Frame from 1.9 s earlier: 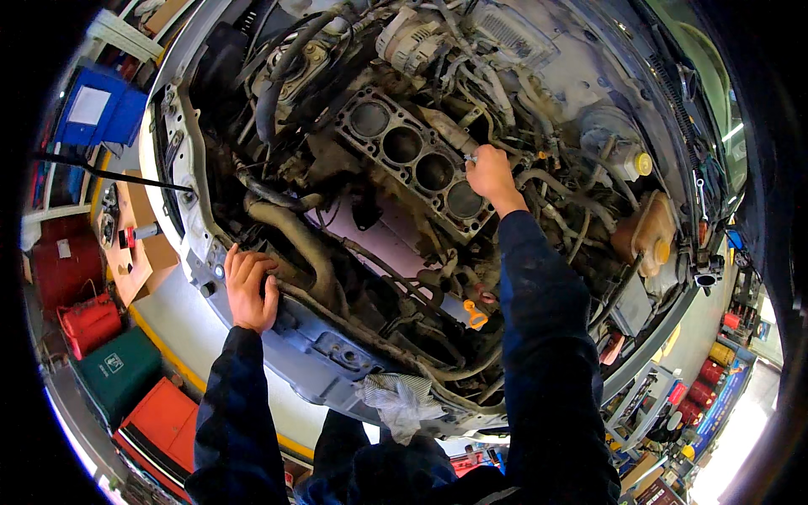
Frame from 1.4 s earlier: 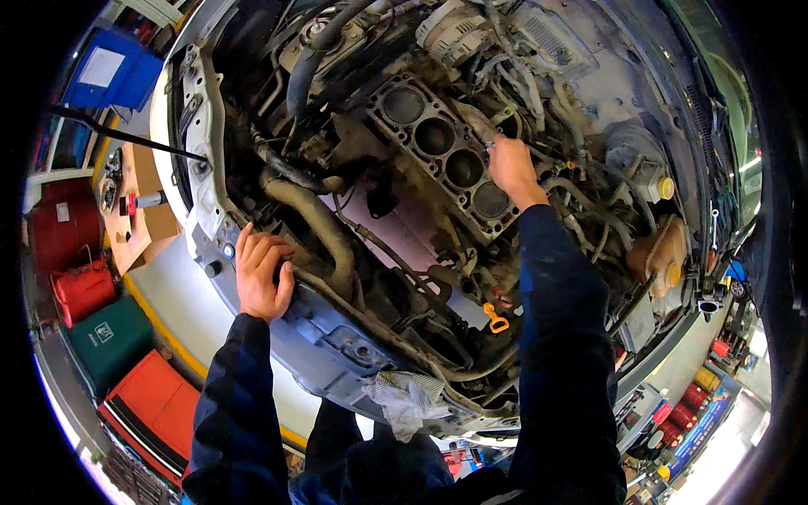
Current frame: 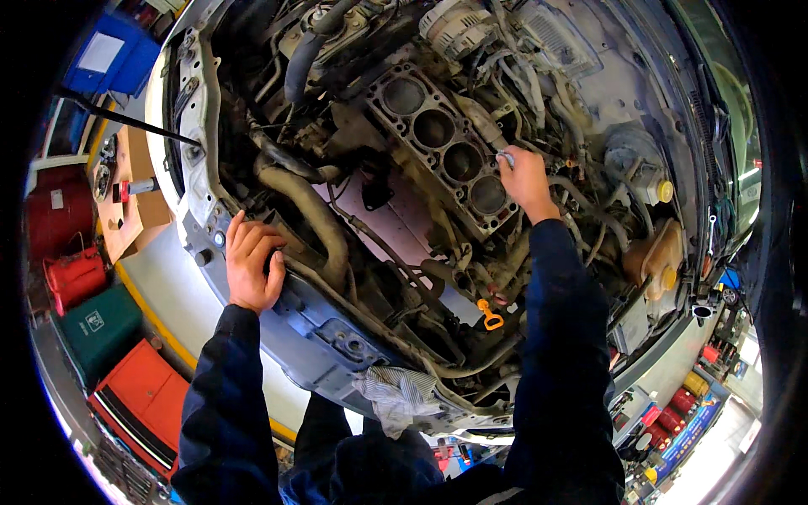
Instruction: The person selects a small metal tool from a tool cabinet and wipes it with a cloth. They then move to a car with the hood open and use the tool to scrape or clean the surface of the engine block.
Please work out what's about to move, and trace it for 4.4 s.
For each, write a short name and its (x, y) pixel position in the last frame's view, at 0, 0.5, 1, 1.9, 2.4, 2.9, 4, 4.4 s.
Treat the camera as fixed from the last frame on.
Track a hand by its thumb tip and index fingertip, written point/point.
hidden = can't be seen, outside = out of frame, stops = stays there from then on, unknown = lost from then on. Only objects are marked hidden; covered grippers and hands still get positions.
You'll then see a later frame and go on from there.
small metal scraper: (506, 158) (456, 146) (504, 157) (493, 147) (505, 150) (487, 136) (503, 145) (497, 148)
right hand: (500, 158)/(504, 155) (466, 144)/(466, 140) (501, 155)/(503, 150) (494, 146)/(493, 140) (500, 150)/(499, 141) (490, 138)/(490, 131) (503, 146)/(501, 138) (499, 151)/(495, 144)

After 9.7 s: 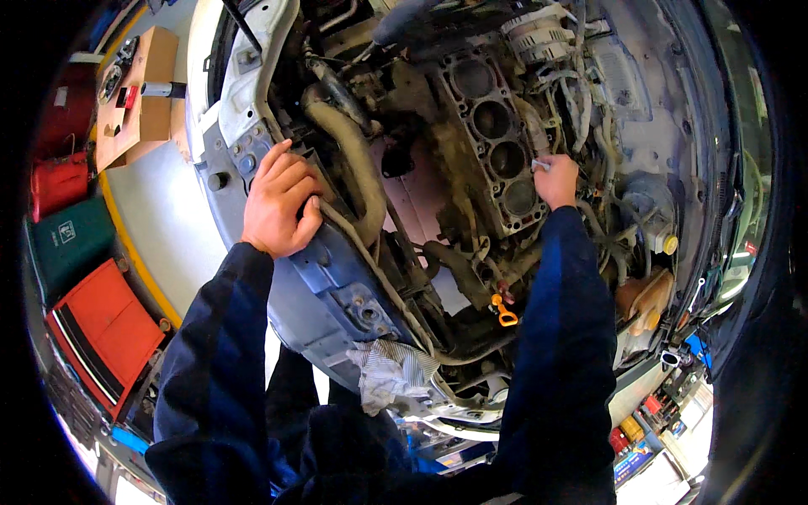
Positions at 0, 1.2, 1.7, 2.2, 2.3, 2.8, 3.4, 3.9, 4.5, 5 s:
small metal scraper: (540, 165) (540, 172) (570, 233) (420, 368) (377, 386) (382, 409) (425, 250) (427, 239) (517, 147) (513, 142)
left hand: (311, 200)/(315, 192) (312, 197)/(316, 190) (313, 198)/(315, 190) (326, 193)/(325, 187) (329, 190)/(328, 182) (314, 126)/(308, 121) (300, 133)/(297, 127) (293, 110)/(285, 104) (281, 118)/(276, 110) (279, 117)/(276, 110)
right hand: (538, 163)/(541, 160) (537, 175)/(537, 164) (561, 228)/(564, 214) (415, 381)/(435, 363) (374, 400)/(388, 386) (378, 416)/(382, 409) (417, 257)/(431, 249) (429, 248)/(440, 240) (517, 145)/(518, 149) (517, 144)/(515, 152)

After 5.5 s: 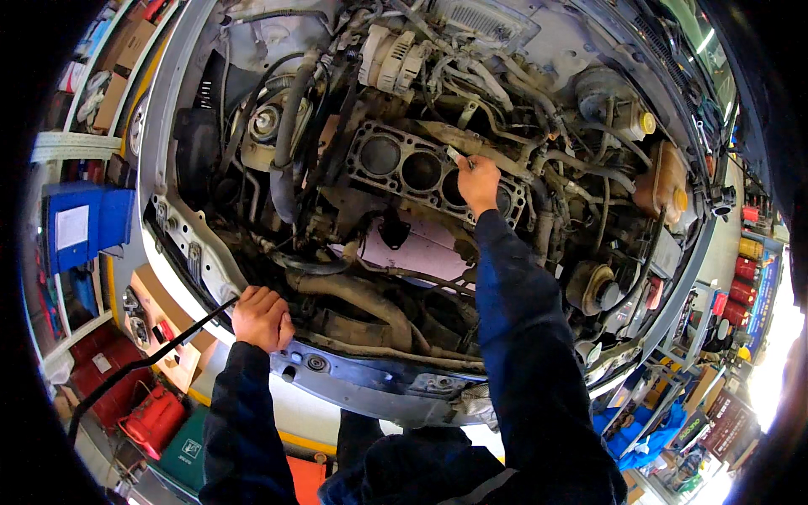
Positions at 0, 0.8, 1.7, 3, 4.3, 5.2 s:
small metal scraper: (457, 157) (451, 157) (449, 159) (451, 155) (437, 149) (427, 148)
right hand: (457, 157)/(466, 160) (452, 158)/(461, 165) (448, 158)/(455, 166) (452, 158)/(461, 162) (433, 149)/(443, 165) (426, 147)/(433, 155)

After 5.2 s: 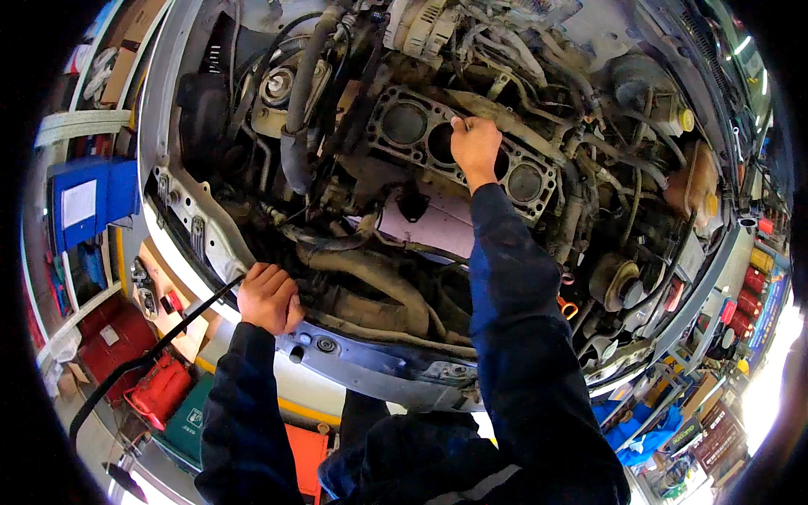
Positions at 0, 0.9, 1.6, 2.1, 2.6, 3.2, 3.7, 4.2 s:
small metal scraper: (454, 119) (457, 115) (455, 118) (441, 107) (453, 121) (439, 128) (441, 121) (435, 130)
right hand: (453, 117)/(461, 126) (455, 114)/(464, 128) (452, 115)/(463, 119) (439, 106)/(453, 119) (446, 117)/(457, 129) (435, 126)/(446, 138) (442, 123)/(447, 138) (436, 126)/(445, 144)

